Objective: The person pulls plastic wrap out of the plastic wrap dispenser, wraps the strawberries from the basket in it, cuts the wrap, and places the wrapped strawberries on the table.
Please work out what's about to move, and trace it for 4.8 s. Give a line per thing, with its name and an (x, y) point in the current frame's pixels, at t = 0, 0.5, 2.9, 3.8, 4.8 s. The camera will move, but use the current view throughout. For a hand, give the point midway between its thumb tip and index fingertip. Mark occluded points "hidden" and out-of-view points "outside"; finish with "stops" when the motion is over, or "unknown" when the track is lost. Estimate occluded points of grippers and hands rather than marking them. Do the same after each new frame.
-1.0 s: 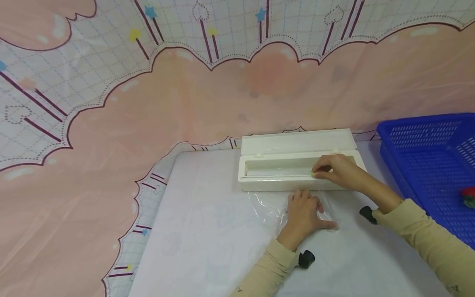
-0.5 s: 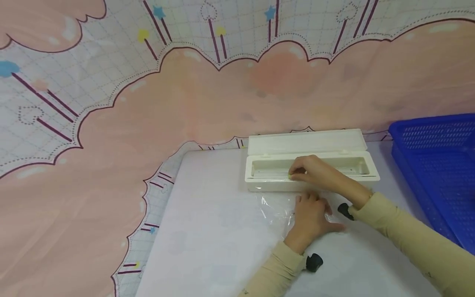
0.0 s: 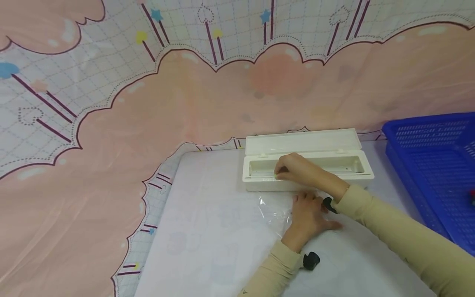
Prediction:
green sliding cutter: (276, 177) hidden (247, 176) stops
left hand: (328, 220) (327, 208) (326, 212) (326, 221) (328, 221)
right hand: (270, 177) (258, 179) (254, 176) (278, 182) (311, 196)

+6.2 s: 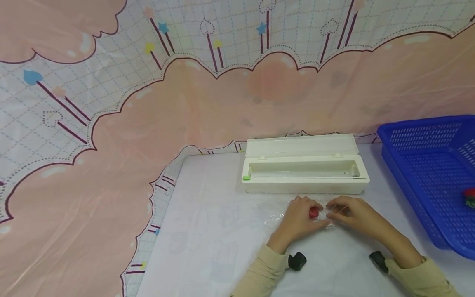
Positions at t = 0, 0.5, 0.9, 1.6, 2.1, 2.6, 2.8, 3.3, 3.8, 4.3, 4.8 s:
red strawberry: (314, 213) (310, 214) (306, 216) (302, 218) (301, 223) stops
clear plastic wrap sheet: (321, 217) (321, 217) (318, 218) (307, 212) (307, 213) (305, 214) (305, 214) (301, 211) stops
left hand: (321, 216) (314, 213) (308, 216) (298, 220) (297, 225) (297, 226) (297, 226) (297, 224) (293, 220) (293, 220) (291, 217)
right hand: (322, 212) (323, 217) (322, 224) (334, 231) (337, 233) (318, 218) (321, 219) (308, 220) (298, 225) stops

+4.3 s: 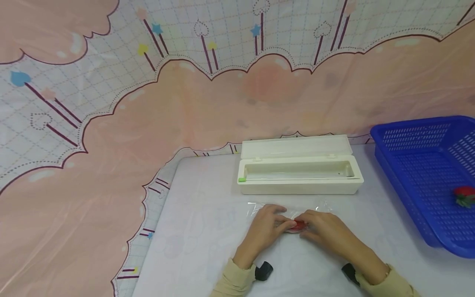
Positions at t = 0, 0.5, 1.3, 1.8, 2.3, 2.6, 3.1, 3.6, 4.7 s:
red strawberry: (297, 225) (295, 226) (292, 223) (294, 221) (293, 220) (291, 220) (290, 217) (290, 219) (295, 215)
left hand: (288, 223) (286, 219) (287, 223) (285, 220) (284, 219) (286, 220) (284, 217) (283, 217) (284, 209)
right hand: (292, 228) (290, 227) (290, 223) (290, 224) (290, 221) (290, 220) (288, 217) (288, 218) (296, 213)

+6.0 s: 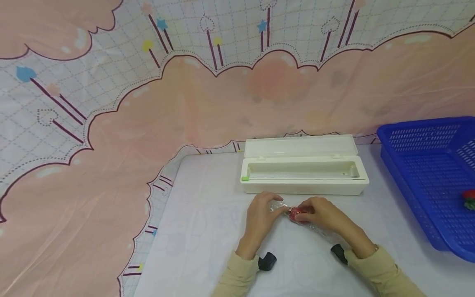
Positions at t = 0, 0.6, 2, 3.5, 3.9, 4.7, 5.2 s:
red strawberry: (295, 214) (299, 218) (293, 197) (299, 213) (299, 210) (293, 202) (291, 200)
clear plastic wrap sheet: (292, 213) (293, 217) (292, 196) (298, 219) (297, 217) (294, 209) (293, 208)
left hand: (281, 204) (264, 200) (286, 198) (293, 208) (293, 207) (288, 199) (285, 197)
right hand: (291, 216) (294, 220) (288, 201) (295, 195) (295, 195) (291, 199) (290, 194)

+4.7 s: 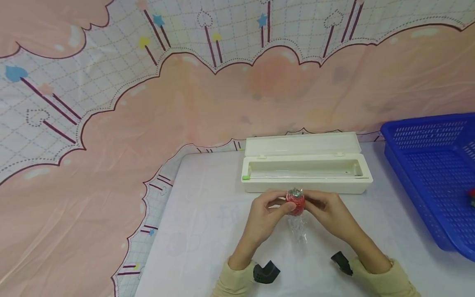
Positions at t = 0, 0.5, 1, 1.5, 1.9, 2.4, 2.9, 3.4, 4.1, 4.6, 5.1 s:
red strawberry: (295, 202) (293, 200) (293, 196) (291, 198) (292, 200) (291, 201) (289, 209) (288, 207) (286, 201) (293, 208) (296, 210)
clear plastic wrap sheet: (296, 210) (294, 208) (294, 202) (293, 202) (294, 201) (294, 201) (294, 208) (294, 204) (289, 195) (294, 200) (297, 207)
left hand: (290, 199) (287, 197) (285, 195) (284, 191) (285, 196) (284, 197) (287, 209) (288, 203) (283, 196) (288, 202) (291, 205)

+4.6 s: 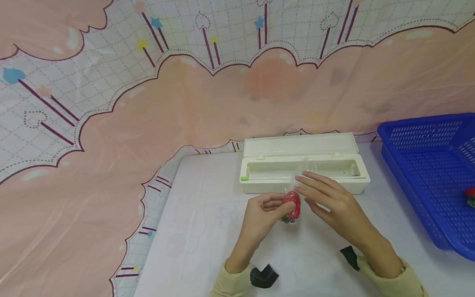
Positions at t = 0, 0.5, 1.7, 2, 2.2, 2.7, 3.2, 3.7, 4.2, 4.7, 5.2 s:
red strawberry: (292, 206) (295, 209) (294, 202) (294, 201) (294, 200) (296, 200) (297, 199) (297, 201) (297, 203) (300, 197) (295, 197)

